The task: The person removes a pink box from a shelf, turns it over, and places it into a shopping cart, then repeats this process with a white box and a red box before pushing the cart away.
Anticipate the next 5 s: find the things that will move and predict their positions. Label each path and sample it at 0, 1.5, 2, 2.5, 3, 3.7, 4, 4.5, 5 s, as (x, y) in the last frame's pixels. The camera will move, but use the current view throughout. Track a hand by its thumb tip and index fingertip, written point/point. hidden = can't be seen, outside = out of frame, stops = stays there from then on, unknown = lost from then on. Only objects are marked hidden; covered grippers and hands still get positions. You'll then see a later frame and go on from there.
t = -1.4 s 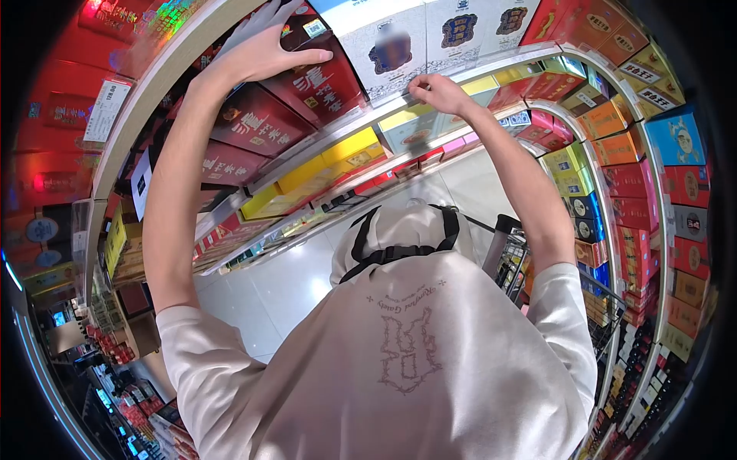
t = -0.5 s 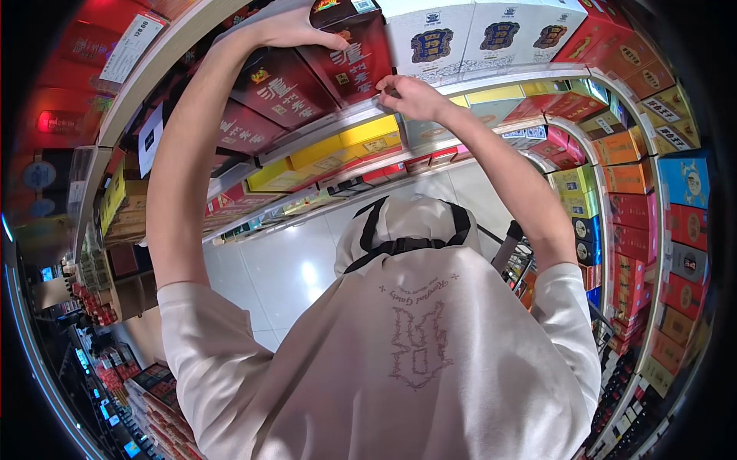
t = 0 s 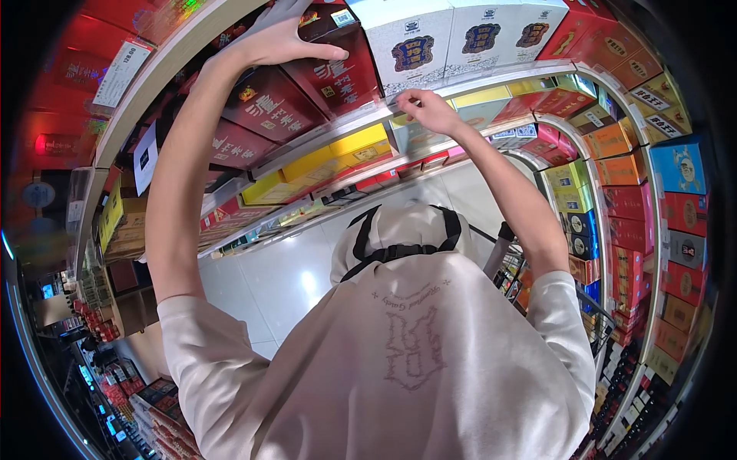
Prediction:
white liquor box with blue emblem: (409, 46) (412, 42) (412, 41) (414, 33) (415, 25) (401, 24) stops
left hand: (338, 58)/outside (416, 45)/outside (410, 31)/outside (420, 26)/outside (421, 12)/outside (389, 0)/outside outside outside outside
right hand: (395, 106)/(394, 107) (430, 85)/(428, 90) (422, 85)/(421, 90) (426, 82)/(416, 86) (415, 91)/(403, 92) (429, 81)/(417, 83) (457, 74)/(417, 69) (464, 64)/(423, 53) (453, 63)/(420, 55)

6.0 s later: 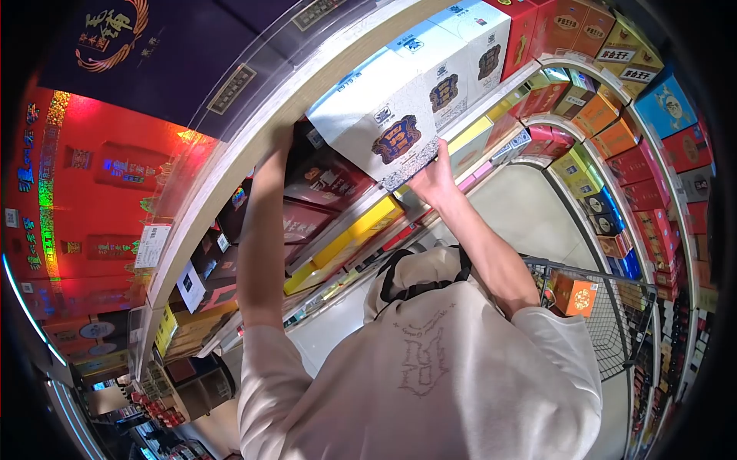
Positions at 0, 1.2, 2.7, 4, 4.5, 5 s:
white liquor box with blue emblem: (375, 121) (390, 130) (420, 136) (410, 133) (404, 136) (430, 147)
left hand: (291, 104)/(281, 87) (325, 106)/(311, 77) (352, 89)/(368, 73) (341, 113)/(348, 82) (348, 90)/(343, 75) (353, 91)/(371, 80)
right hand: (436, 135)/(401, 134) (450, 150)/(418, 142) (462, 169)/(433, 159) (457, 162)/(428, 154) (460, 162)/(431, 155) (474, 180)/(446, 170)

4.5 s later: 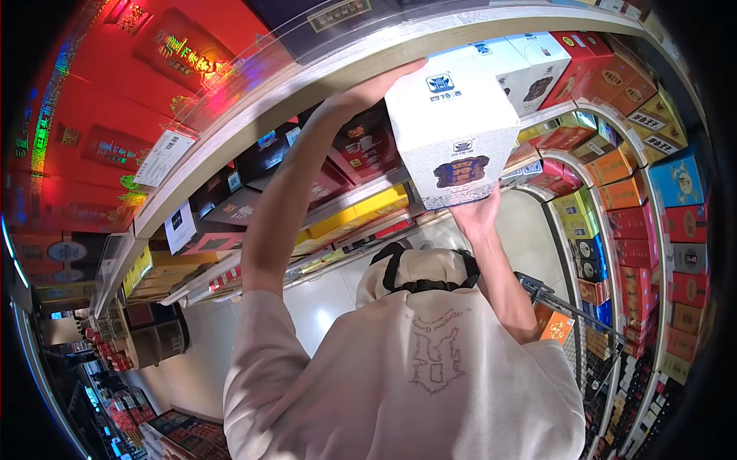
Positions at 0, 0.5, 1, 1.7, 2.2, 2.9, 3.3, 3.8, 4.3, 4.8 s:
white liquor box with blue emblem: (453, 128) (479, 144) (483, 170) (434, 277) (396, 299) (452, 337) (448, 408) (416, 456) outside outside
left hand: (424, 66)/(416, 52) (439, 67)/(452, 65) (440, 88)/(468, 95) (378, 198)/(394, 182) (349, 187)/(381, 197) (475, 194)/(499, 220) (463, 319)/(493, 337) (447, 449)/(468, 452) outside outside
right hand: (491, 169)/(465, 154) (501, 188)/(478, 172) (505, 225)/(485, 202) (450, 320)/(437, 296) (431, 348)/(420, 321) (460, 416)/(460, 391) (452, 452)/(454, 436) outside/(423, 455) outside outside

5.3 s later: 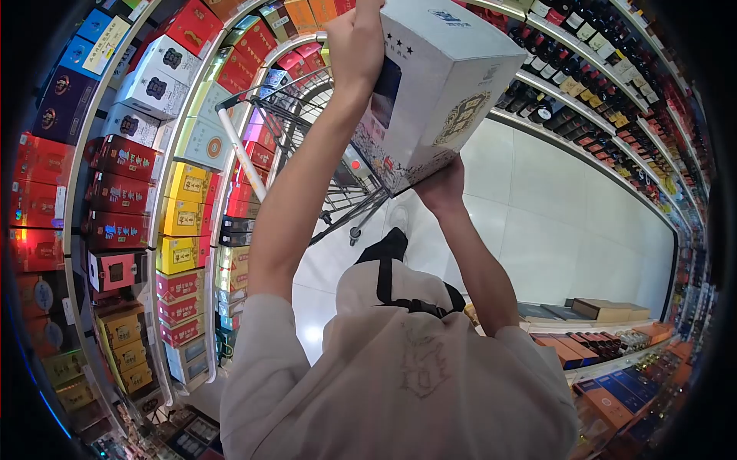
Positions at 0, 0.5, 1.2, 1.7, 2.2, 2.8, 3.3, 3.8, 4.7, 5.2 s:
white liquor box with blue emblem: (428, 94) (431, 37) (422, 10) (404, 35) (405, 92) (400, 108) (397, 102) (396, 88) (396, 81) (396, 81)
left hand: outside/(387, 10) outside outside outside/(391, 9) (376, 53)/(384, 69) (375, 79)/(378, 91) (370, 75)/(374, 87) (373, 70)/(374, 84) (418, 104)/(418, 105) (363, 239)/(364, 235)
right hand: (451, 142)/(422, 128) (452, 78)/(428, 67) (480, 29)/(460, 28) (443, 25)/(428, 47) (418, 70)/(415, 90) (407, 87)/(402, 98) (403, 84)/(399, 97) (409, 68)/(406, 84) (434, 73)/(429, 74) (383, 151)/(374, 155)

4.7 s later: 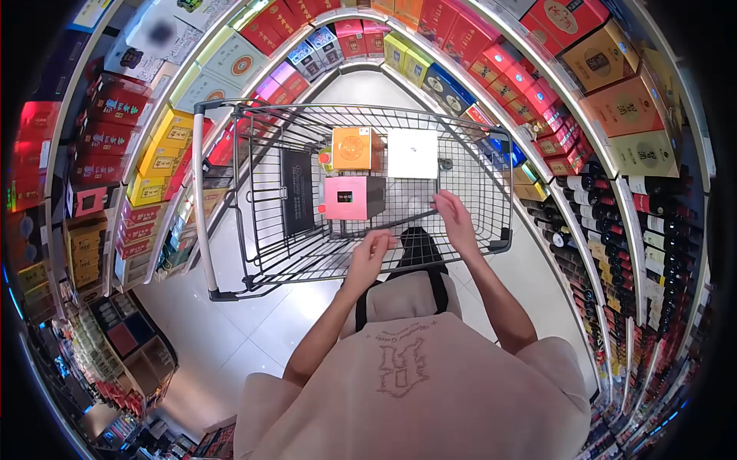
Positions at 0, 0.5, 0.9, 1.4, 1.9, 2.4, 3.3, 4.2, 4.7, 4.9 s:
left hand: (385, 239)/(389, 234) (259, 330)/(263, 325) (201, 332)/(205, 327) (144, 277)/(143, 269) (101, 201)/(94, 194) (108, 180)/(102, 180) (112, 176)/(107, 177) stops
right hand: (440, 204)/(439, 192) (297, 296)/(292, 289) (192, 312)/(190, 306) (148, 254)/(151, 247) (127, 176)/(132, 162) (125, 116)/(137, 81) (125, 107)/(130, 88) (82, 137)/(74, 130) (93, 134)/(75, 133) (92, 134)/(75, 133)

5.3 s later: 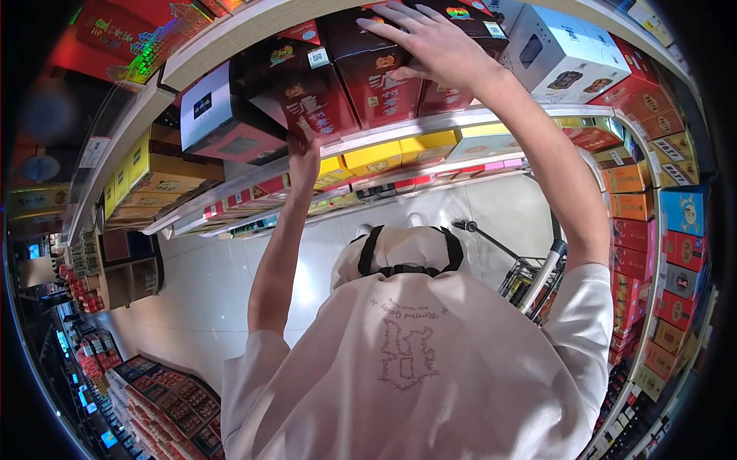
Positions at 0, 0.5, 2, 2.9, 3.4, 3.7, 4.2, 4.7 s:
left hand: (319, 138)/(302, 125) (313, 157)/(291, 138) (344, 88)/(330, 39) (364, 75)/(354, 26) (388, 149)/(406, 133) (324, 94)/(326, 62) (309, 89)/(295, 48) (309, 88)/(298, 48)
right hand: (397, 72)/(368, 16) (444, 63)/(442, 7) (471, 70)/(493, 29) (479, 77)/(495, 54) (487, 170)/(492, 154) (482, 106)/(506, 85) (457, 93)/(461, 81) (464, 90)/(463, 82)

